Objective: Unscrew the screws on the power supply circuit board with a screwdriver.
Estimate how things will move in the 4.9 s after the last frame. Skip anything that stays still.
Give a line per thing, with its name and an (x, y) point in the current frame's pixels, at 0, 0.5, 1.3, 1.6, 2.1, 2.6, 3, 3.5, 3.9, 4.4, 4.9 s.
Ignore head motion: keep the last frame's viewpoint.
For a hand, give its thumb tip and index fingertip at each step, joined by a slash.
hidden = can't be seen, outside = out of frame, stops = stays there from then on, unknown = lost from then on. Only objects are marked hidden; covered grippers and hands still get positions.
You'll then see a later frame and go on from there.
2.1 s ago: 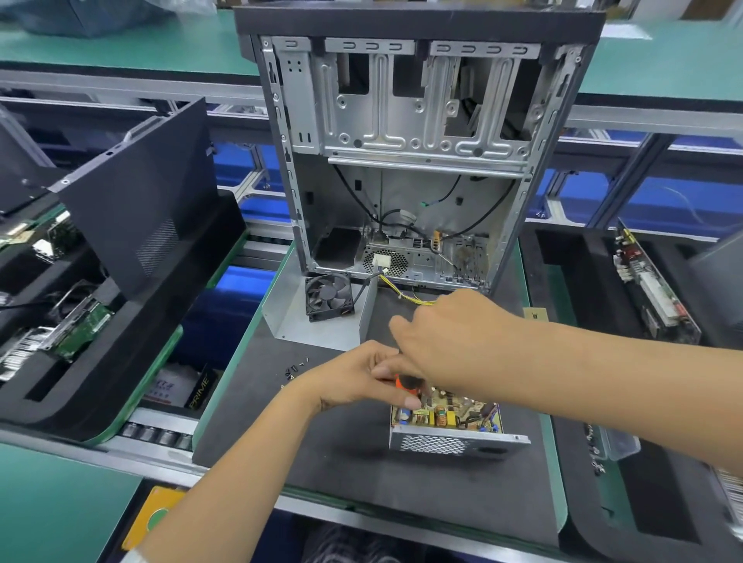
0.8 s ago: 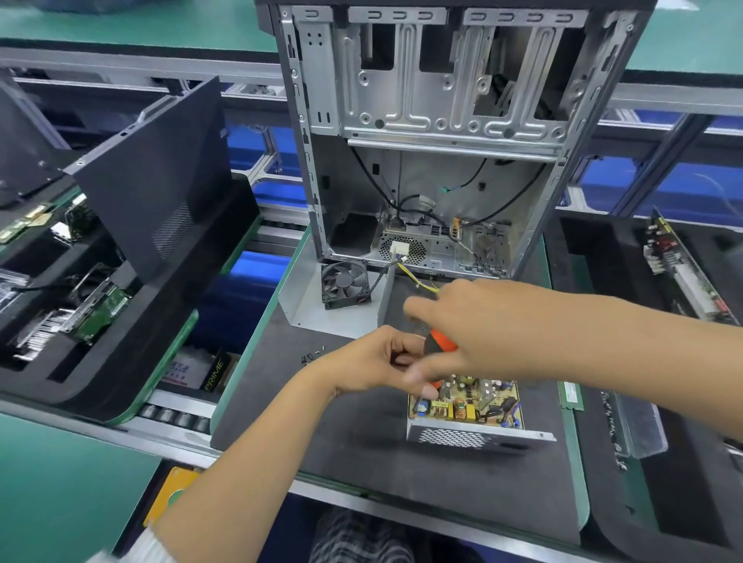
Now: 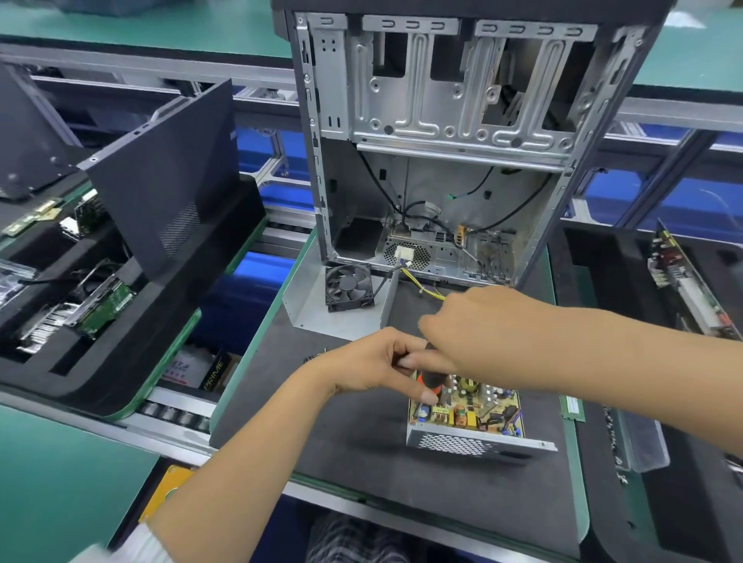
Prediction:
orange and black screwdriver: (433, 378) (435, 374) (429, 369) (441, 383) (434, 364) (430, 362) (435, 363) (442, 366) (440, 368) (435, 355) (433, 330)
left hand: (432, 398)/(411, 383) (440, 399)/(458, 384) (441, 395)/(444, 380) (428, 395)/(426, 386) (434, 394)/(438, 386) (434, 396)/(450, 379) (442, 394)/(458, 379) (450, 396)/(473, 375) (442, 398)/(445, 384) (390, 407)/(392, 394) (402, 395)/(399, 405)
right hand: (397, 357)/(437, 343) (404, 351)/(453, 336) (407, 337)/(433, 331) (449, 366)/(406, 362) (436, 356)/(412, 342) (427, 352)/(410, 335) (407, 344)/(442, 327) (427, 331)/(446, 324) (411, 359)/(439, 322) (449, 342)/(425, 360) (448, 321)/(421, 339)

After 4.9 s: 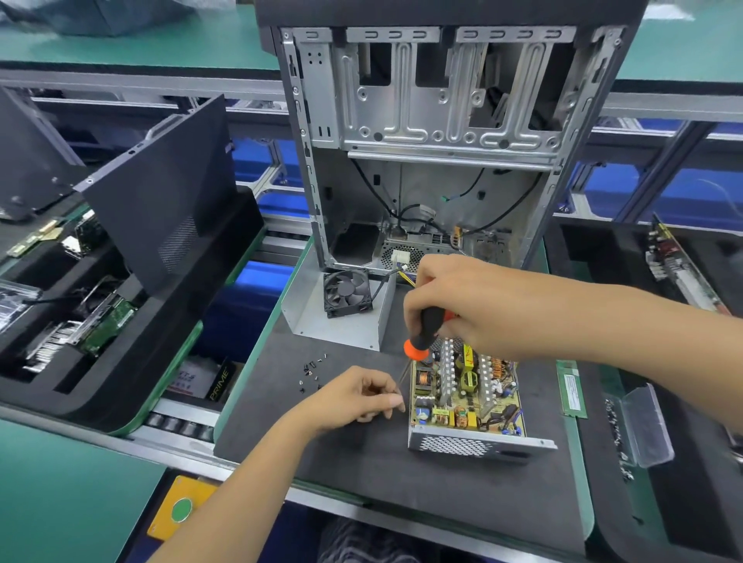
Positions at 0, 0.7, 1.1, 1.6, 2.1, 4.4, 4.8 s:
orange and black screwdriver: (425, 334) (519, 292) (558, 338) (561, 367) (542, 372) hidden (522, 366)
left hand: (402, 399)/(399, 409) (448, 328)/(442, 346) (488, 343)/(482, 352) (499, 364)/(502, 363) (490, 367)/(498, 365) (512, 426)/(519, 412) (503, 428)/(521, 417)
right hand: (440, 324)/(413, 343) (513, 274)/(526, 268) (552, 316)/(564, 315) (549, 355)/(563, 348) (519, 371)/(547, 361) unknown

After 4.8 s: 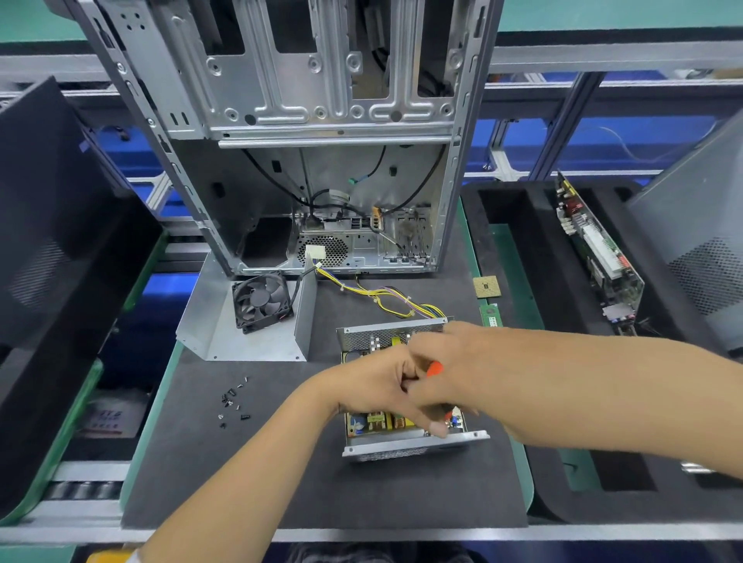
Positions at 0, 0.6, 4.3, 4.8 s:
orange and black screwdriver: (437, 376) (446, 387) (451, 379) (448, 372)
left hand: (435, 429)/(449, 419) (451, 417)/(453, 406) stops
right hand: (431, 423)/(381, 411) (427, 393)/(426, 368) (422, 416)/(430, 366) unknown

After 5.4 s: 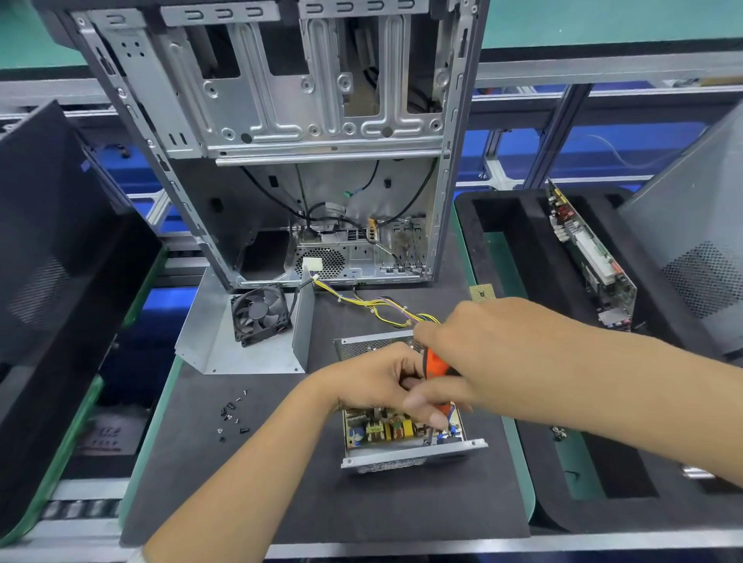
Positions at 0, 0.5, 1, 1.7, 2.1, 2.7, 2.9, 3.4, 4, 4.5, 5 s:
orange and black screwdriver: (438, 371) (432, 381) (411, 327) (464, 349) (467, 351) (466, 359) (474, 351) (490, 344) (497, 371) (501, 371) (502, 376)
left hand: (442, 422)/(435, 416) (398, 363)/(406, 367) (385, 378)/(379, 398) (411, 422)/(408, 440) (408, 417)/(407, 431) (413, 416)/(405, 432) (415, 420)/(408, 426) (424, 316)/(417, 324) (469, 361)/(473, 368) (486, 390)/(487, 371) (488, 396)/(494, 376)
right hand: (399, 406)/(436, 349) (437, 368)/(402, 360) (407, 324)/(385, 309) (447, 343)/(432, 333) (448, 351)/(439, 341) (449, 357)/(434, 346) (460, 352)/(445, 337) (475, 346)/(460, 328) (486, 369)/(477, 351) (493, 368)/(483, 352) (495, 373)/(487, 357)

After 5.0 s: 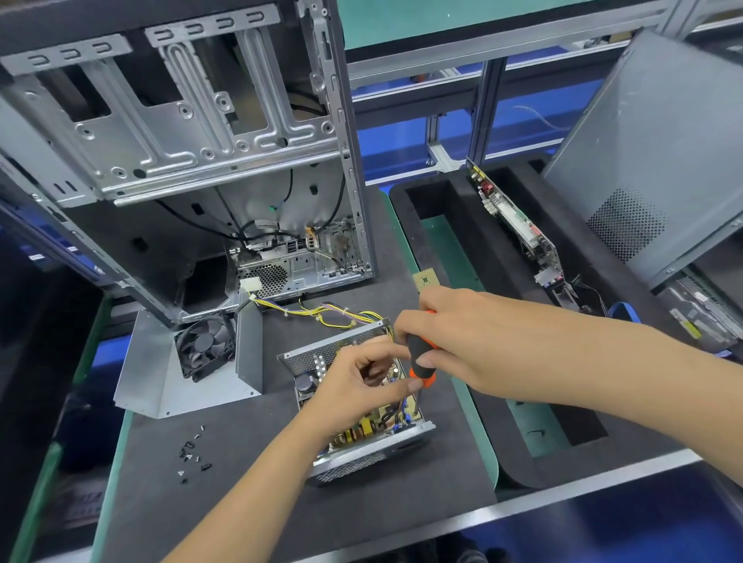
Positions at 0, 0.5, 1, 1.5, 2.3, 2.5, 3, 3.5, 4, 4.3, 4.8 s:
orange and black screwdriver: (423, 358) (412, 355) (410, 365) (411, 354) (412, 368) (404, 376) (409, 375) (411, 367) (412, 366) (404, 366) (409, 372)
left hand: (422, 378)/(424, 358) (416, 375)/(394, 366) (423, 391)/(406, 394) (425, 389)/(424, 375) (428, 379)/(422, 382) (422, 380)/(413, 393) (430, 379)/(427, 374) (426, 379)/(432, 371) (427, 382)/(402, 391) (429, 381)/(416, 379) (436, 389)/(429, 379)
right hand: (414, 357)/(408, 342) (406, 349)/(396, 337) (388, 363)/(386, 344) (389, 370)/(393, 337) (369, 345)/(417, 337) (387, 364)/(395, 363) (391, 349)/(401, 329) (403, 346)/(423, 333) (417, 385)/(396, 349) (392, 365)/(397, 343) (376, 343)/(419, 330)

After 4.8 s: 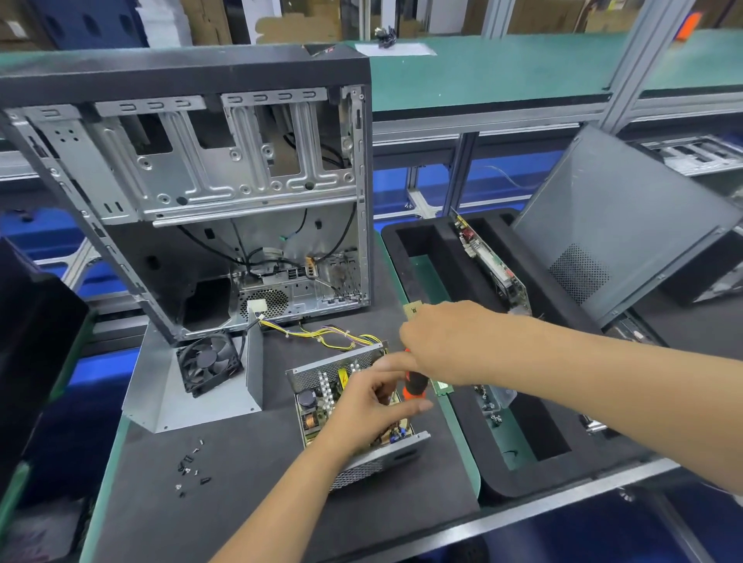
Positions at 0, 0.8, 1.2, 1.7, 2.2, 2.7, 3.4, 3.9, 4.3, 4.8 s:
orange and black screwdriver: (416, 382) (414, 388) (410, 389) (409, 378) (408, 380) (421, 330) (407, 257) (437, 273) (431, 300) (431, 297)
left hand: (433, 401)/(428, 391) (424, 400)/(412, 406) (432, 400)/(417, 389) (425, 393)/(410, 382) (426, 410)/(412, 370) (359, 360)/(376, 382) (357, 350)/(366, 363) (374, 315)/(339, 334) (365, 311)/(331, 334) (398, 350)/(394, 350)
right hand: (389, 357)/(424, 347) (424, 381)/(400, 376) (397, 366)/(404, 351) (395, 356)/(402, 337) (404, 383)/(391, 360) (421, 322)/(405, 317) (400, 248)/(400, 232) (429, 267)/(430, 254) (421, 301)/(426, 286) (418, 294)/(425, 278)

